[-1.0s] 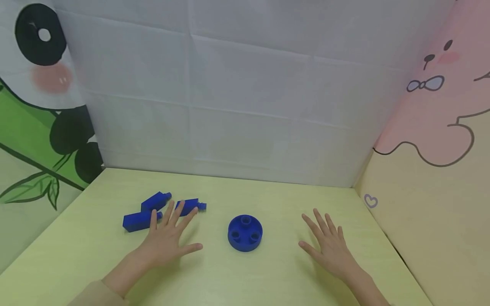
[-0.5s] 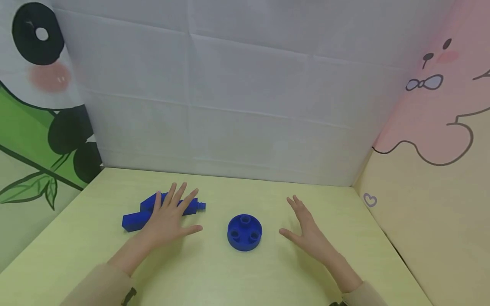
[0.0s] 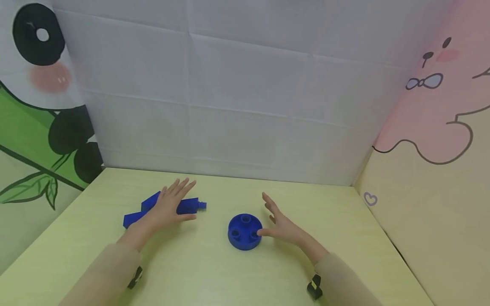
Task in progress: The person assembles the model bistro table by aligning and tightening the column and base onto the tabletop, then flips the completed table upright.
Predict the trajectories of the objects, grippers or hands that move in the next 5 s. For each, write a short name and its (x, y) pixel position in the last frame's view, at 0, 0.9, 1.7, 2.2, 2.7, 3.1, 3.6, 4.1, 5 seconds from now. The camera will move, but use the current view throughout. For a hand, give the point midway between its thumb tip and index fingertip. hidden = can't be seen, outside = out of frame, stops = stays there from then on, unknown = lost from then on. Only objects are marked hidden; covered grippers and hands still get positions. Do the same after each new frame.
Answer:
blue table leg with threaded tip: (191, 206) (190, 206) (193, 204) (205, 200) (222, 205) (232, 216) (235, 221) (236, 221) (232, 218)
left hand: (189, 199) (179, 206) (185, 201) (197, 196) (218, 201) (229, 212) (233, 219) (238, 220) (227, 216)
right hand: (254, 212) (244, 227) (245, 223) stops

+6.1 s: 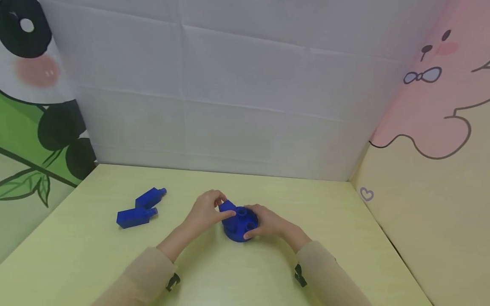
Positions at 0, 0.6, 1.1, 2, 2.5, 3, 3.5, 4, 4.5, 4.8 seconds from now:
blue table leg with threaded tip: (228, 211) (233, 211) (235, 210) (237, 213) (237, 217) (237, 216) (234, 217) (231, 219) stops
left hand: (224, 208) (228, 205) (230, 199) (237, 210) (234, 212) (235, 213) (234, 216) (228, 217) stops

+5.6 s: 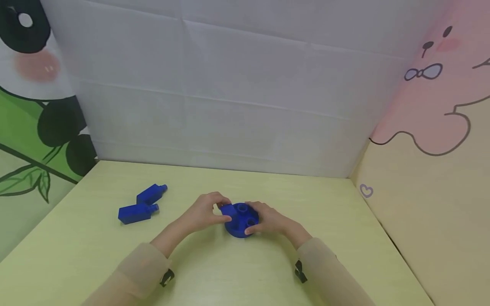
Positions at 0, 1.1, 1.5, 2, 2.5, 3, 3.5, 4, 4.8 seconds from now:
round blue tabletop with three sockets: (242, 221) (239, 225) (235, 224) (234, 223) (235, 217) stops
blue table leg with threaded tip: (229, 212) (229, 212) (229, 211) (229, 212) (237, 212) (241, 212) stops
blue table leg with threaded tip: (137, 212) (137, 212) (137, 214) (140, 212) (149, 206) (163, 197) (190, 190) (214, 193) (222, 203)
left hand: (225, 212) (134, 204) (126, 215) (130, 214) (141, 202) (159, 189) (188, 182) (214, 186) (222, 200)
right hand: (239, 216) (221, 204) (218, 206) (219, 209) (223, 211) (227, 212) (231, 212) (233, 212) (236, 209)

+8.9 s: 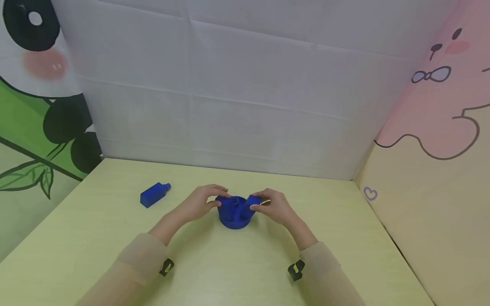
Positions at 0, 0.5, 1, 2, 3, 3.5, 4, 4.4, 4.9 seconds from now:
blue table leg with threaded tip: (224, 203) (224, 202) (226, 200) (230, 200) (233, 205) (233, 205) (234, 205) (231, 206) (228, 208)
left hand: (220, 200) (219, 194) (223, 196) (226, 194) (230, 201) (232, 200) (232, 204) (229, 206) (224, 207)

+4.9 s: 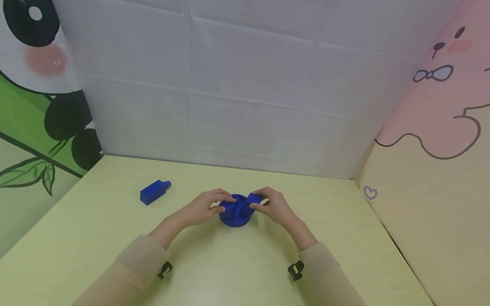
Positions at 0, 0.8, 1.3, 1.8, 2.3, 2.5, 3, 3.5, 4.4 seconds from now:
left hand: (224, 205) (224, 204) (222, 203) (222, 203) (216, 193) (200, 184) (166, 178) (149, 184) (147, 192)
right hand: (245, 200) (244, 200) (243, 199) (243, 199) (245, 196) (245, 193) (232, 197) (219, 205) (219, 205)

